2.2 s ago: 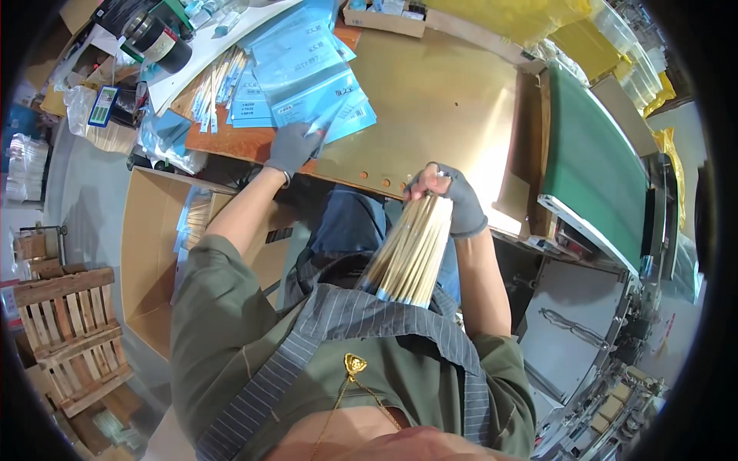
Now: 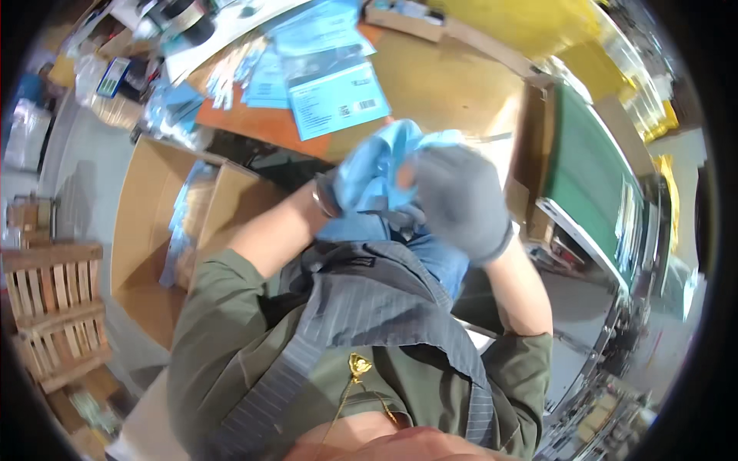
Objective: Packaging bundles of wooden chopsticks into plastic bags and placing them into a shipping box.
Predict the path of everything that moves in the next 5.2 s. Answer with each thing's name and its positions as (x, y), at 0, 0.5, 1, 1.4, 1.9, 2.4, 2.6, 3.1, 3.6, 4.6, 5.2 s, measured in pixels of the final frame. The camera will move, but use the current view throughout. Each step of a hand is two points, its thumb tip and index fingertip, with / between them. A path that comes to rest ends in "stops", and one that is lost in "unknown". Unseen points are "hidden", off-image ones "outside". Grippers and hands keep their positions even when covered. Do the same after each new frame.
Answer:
bundle of wrapped wooden chopsticks: hidden (172, 177) (222, 192) hidden hidden hidden hidden hidden hidden hidden hidden
blue and clear plastic bag: (390, 164) (169, 199) (217, 189) hidden hidden hidden hidden hidden hidden hidden hidden
left hand: (391, 117)/(429, 137) (165, 219)/(164, 204) (181, 168)/(183, 162) (432, 119)/(432, 97) (435, 106)/(427, 81) unknown
right hand: (434, 184)/(422, 182) (413, 191)/(405, 154) (463, 179)/(470, 157) (428, 173)/(446, 156) (421, 172)/(443, 154) (420, 173)/(443, 156) (421, 173)/(444, 156) (423, 172)/(445, 155) (423, 173)/(444, 156) (424, 177)/(448, 160) (428, 177)/(449, 160)

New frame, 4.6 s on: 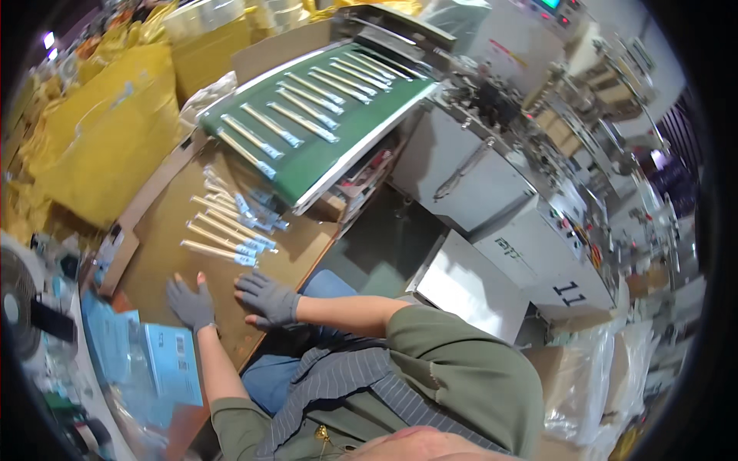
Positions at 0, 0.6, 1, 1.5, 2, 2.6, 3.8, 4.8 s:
bundle of wrapped wooden chopsticks: (233, 221) (233, 221) (227, 225) (209, 255) stops
right hand: (251, 321)/(239, 293) (250, 320)/(238, 293) (215, 223)/(220, 180) (221, 235)/(221, 224) (266, 271)/(263, 250) (264, 275)/(262, 253) unknown

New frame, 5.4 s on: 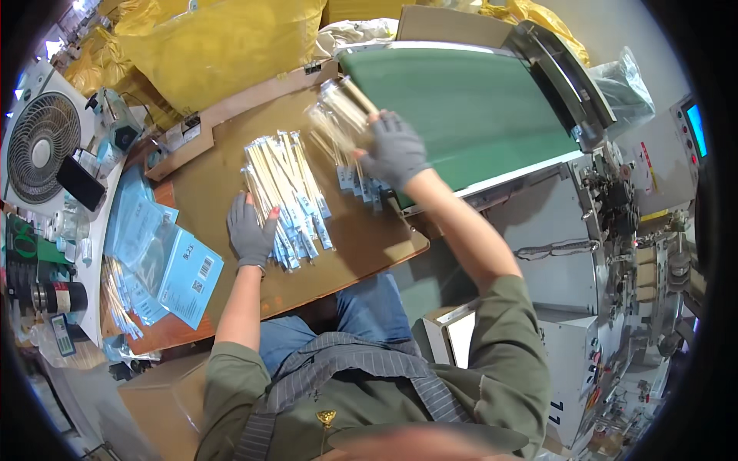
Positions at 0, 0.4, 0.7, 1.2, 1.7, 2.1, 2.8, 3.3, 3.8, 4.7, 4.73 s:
bundle of wrapped wooden chopsticks: (286, 196) (298, 190) (265, 204) (262, 230) (304, 349) (300, 356) (299, 361) (299, 362) (300, 358) (305, 346) (306, 344)
blue and clear plastic bag: (163, 259) (163, 259) (163, 259) (163, 259) (163, 259) (163, 254) (162, 257) (158, 256) (148, 239) (217, 258) (218, 255)
left hand: (274, 209)/(247, 193) (244, 170)/(270, 173) (253, 181)/(266, 180) (283, 249)/(277, 215) (271, 309)/(257, 288) (206, 302)/(201, 294) (177, 288)/(179, 293) (185, 269)/(183, 272) (179, 260)/(176, 257) (282, 276)/(285, 264) (280, 277)/(281, 268)
right hand: (354, 149)/(376, 113) (300, 143)/(335, 136) (250, 188)/(252, 182) (251, 262)/(246, 195) (284, 297)/(284, 301) (279, 298)/(284, 302) (277, 304)/(279, 307) (277, 305)/(284, 307) (277, 304)/(264, 295) (275, 299)/(262, 275) (278, 297)/(265, 275)

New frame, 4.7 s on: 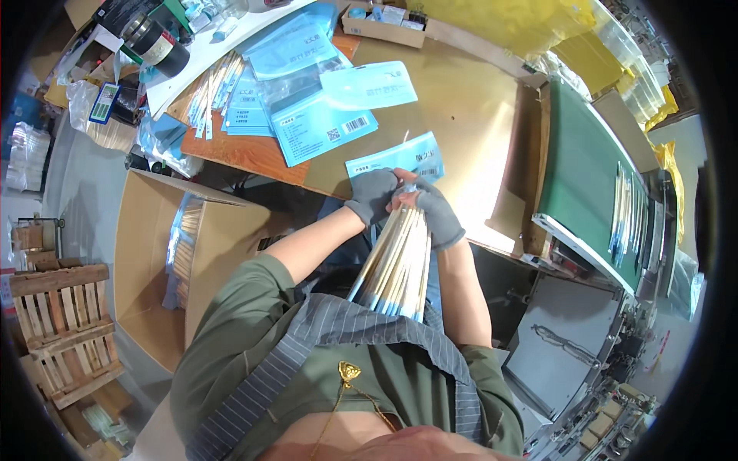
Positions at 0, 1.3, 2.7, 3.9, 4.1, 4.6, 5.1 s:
bundle of wrapped wooden chopsticks: (395, 255) (401, 261) (376, 205) (186, 237) (186, 237) hidden hidden
blue and clear plastic bag: (381, 124) (393, 126) (360, 231) (179, 234) (179, 234) hidden hidden
bundle of wrapped wooden chopsticks: (623, 213) (623, 213) (623, 213) (483, 128) (495, 142) (469, 131) (465, 128)
left hand: (399, 186)/(404, 181) (414, 199)/(425, 176) (387, 188)/(407, 190) (325, 142)/(327, 126) (427, 151)/(425, 132) (432, 124)/(422, 98) (437, 119)/(427, 93)
right hand: (408, 197)/(397, 174) (415, 203)/(409, 187) (379, 237)/(372, 228) (446, 153)/(477, 128) (496, 138)/(527, 134) (466, 184)/(479, 178) (455, 203)/(474, 195)

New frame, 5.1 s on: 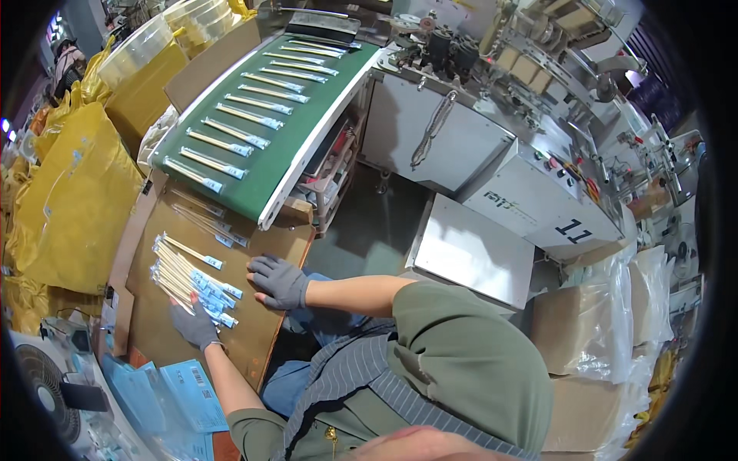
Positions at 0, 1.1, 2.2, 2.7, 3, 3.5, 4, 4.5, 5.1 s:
bundle of wrapped wooden chopsticks: (191, 280) (191, 280) (191, 280) (191, 280) (191, 280) (191, 280) (191, 280) (201, 263) (158, 314)
left hand: (191, 296)/(171, 297) (193, 295)/(170, 298) (190, 290)/(170, 292) (196, 290)/(173, 293) (198, 294)/(174, 296) (202, 297)/(175, 299) (206, 299)/(177, 301) (165, 275)/(177, 282) (188, 321)/(151, 298)
right hand: (260, 296)/(252, 277) (260, 296)/(252, 276) (256, 301)/(249, 277) (262, 299)/(254, 273) (262, 299)/(253, 275) (242, 227)/(226, 204) (241, 122)/(247, 102) (180, 228)/(203, 210) (170, 327)/(140, 287)

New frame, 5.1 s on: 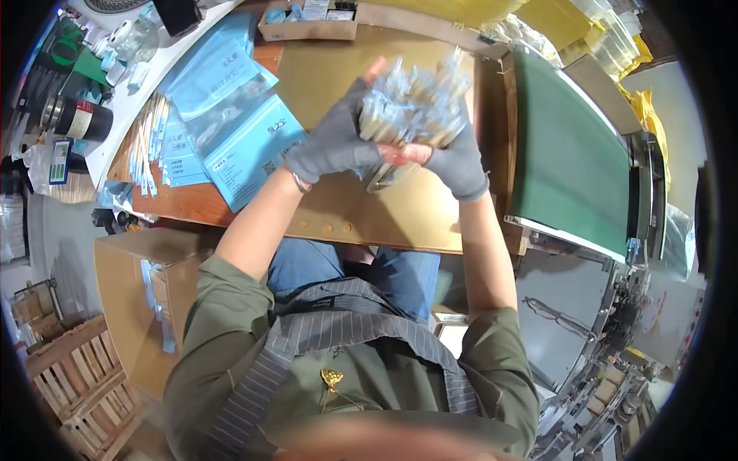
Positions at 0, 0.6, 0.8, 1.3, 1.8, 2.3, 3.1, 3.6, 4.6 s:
bundle of wrapped wooden chopsticks: (412, 115) (365, 301) (358, 306) (356, 306) (347, 278) (348, 282) (394, 222) (223, 250) hidden
blue and clear plastic bag: (231, 121) (231, 121) (233, 114) (224, 113) (268, 155) (288, 171) (410, 196) (235, 309) (139, 330)
left hand: (406, 157)/(401, 83) (322, 226)/(323, 212) (257, 181)/(253, 171) (233, 142)/(227, 152) (321, 204)/(320, 184) (334, 240)/(341, 212) (293, 169)/(300, 148) (188, 309)/(226, 274) (148, 209)/(149, 195)
right hand: (407, 143)/(425, 72) (382, 241)/(372, 243) (374, 237)/(370, 242) (366, 241)/(361, 243) (333, 218)/(319, 195) (356, 197)/(338, 192) (524, 185)/(505, 176) (303, 401)/(280, 386) (378, 211)/(389, 184)

